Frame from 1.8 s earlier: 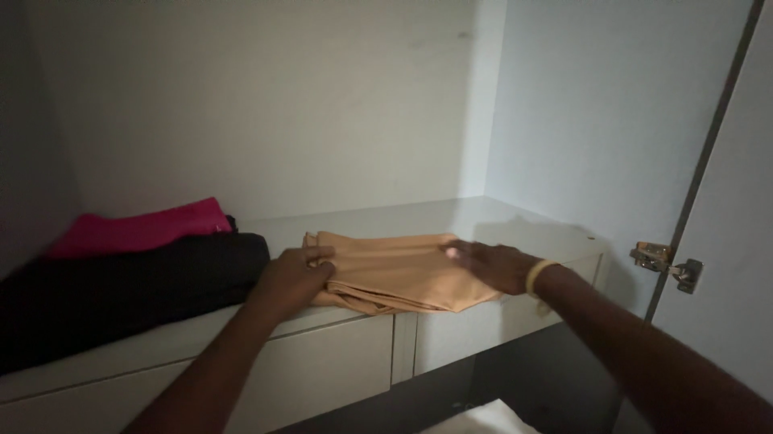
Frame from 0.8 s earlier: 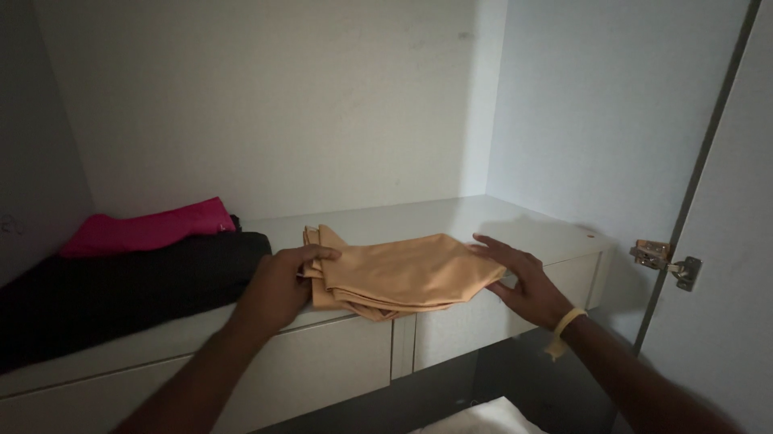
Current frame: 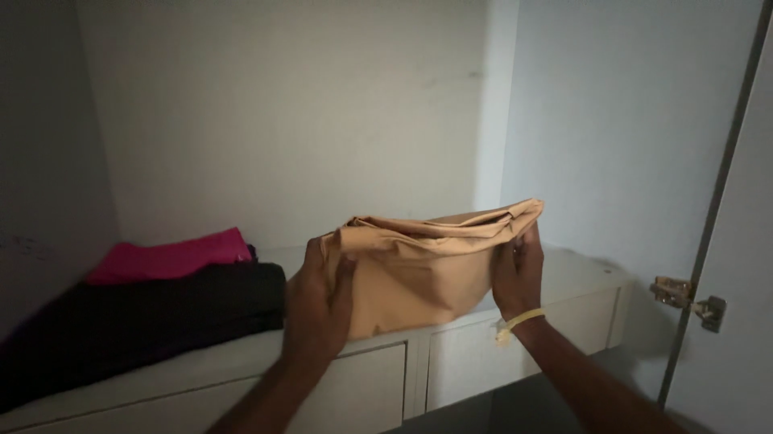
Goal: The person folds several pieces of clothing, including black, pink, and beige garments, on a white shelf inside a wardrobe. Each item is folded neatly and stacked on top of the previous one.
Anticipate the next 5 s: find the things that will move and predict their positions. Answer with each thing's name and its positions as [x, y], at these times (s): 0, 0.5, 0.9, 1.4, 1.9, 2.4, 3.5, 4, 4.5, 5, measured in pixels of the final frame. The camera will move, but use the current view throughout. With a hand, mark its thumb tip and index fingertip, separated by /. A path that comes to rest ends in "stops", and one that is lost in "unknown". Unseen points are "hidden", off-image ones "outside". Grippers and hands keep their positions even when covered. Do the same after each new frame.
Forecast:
beige folded garment: [423, 268] [402, 257] [395, 293] [379, 276] [395, 282] [400, 284] [407, 282] [358, 255] [221, 269] [180, 302]
left hand: [352, 250]/[345, 240] [333, 252]/[329, 272] [333, 284]/[304, 277] [400, 295]/[367, 275] [357, 282]/[320, 277] [357, 294]/[333, 292] [357, 277]/[321, 247] [304, 250]/[301, 242] [139, 274]/[151, 253] [75, 307]/[71, 293]
right hand: [505, 229]/[499, 216] [465, 218]/[469, 230] [448, 259]/[463, 262] [413, 271]/[413, 258] [453, 253]/[478, 265] [451, 267]/[470, 266] [481, 275]/[461, 273] [421, 231]/[409, 228] [302, 243]/[290, 232] [255, 265]/[242, 255]

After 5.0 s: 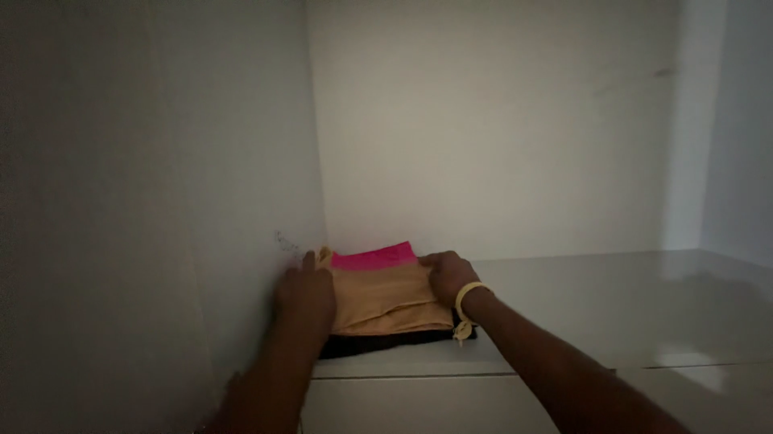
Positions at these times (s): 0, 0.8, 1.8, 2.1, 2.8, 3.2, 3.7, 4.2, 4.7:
beige folded garment: [380, 298] [371, 291] [364, 290] stops
left hand: [321, 293]/[315, 283] [369, 300]/[346, 280] [363, 290]/[339, 287] [366, 297]/[339, 293] [364, 304]/[341, 290] [355, 309]/[349, 290] [437, 264]/[421, 281] [448, 269]/[421, 261] [418, 299]/[425, 275]
right hand: [435, 273]/[421, 262] [413, 311]/[396, 290] [393, 295]/[409, 272] [396, 285]/[426, 274] [398, 291]/[432, 285] [392, 300]/[435, 287] [401, 327]/[414, 293] [403, 327]/[416, 285] [472, 322]/[467, 302]

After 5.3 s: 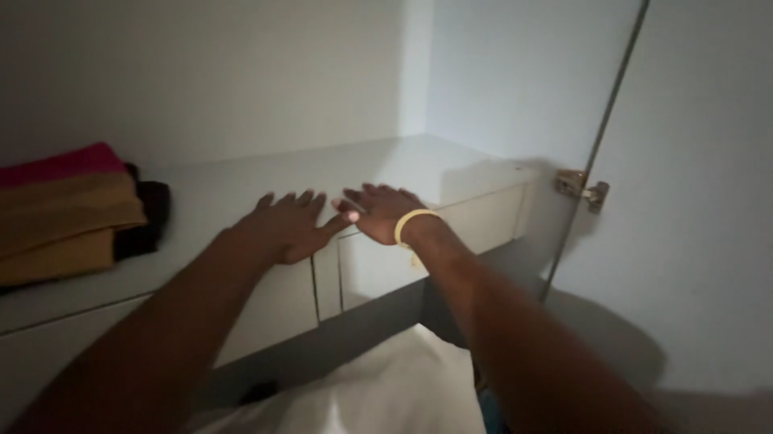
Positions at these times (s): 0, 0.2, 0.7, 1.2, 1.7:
left hand: [352, 223]/[318, 197] [412, 234]/[373, 202] [542, 282]/[496, 230] [673, 416]/[618, 341] outside
right hand: [340, 214]/[336, 197] [396, 221]/[403, 204] [522, 257]/[508, 235] [649, 383]/[636, 345] outside

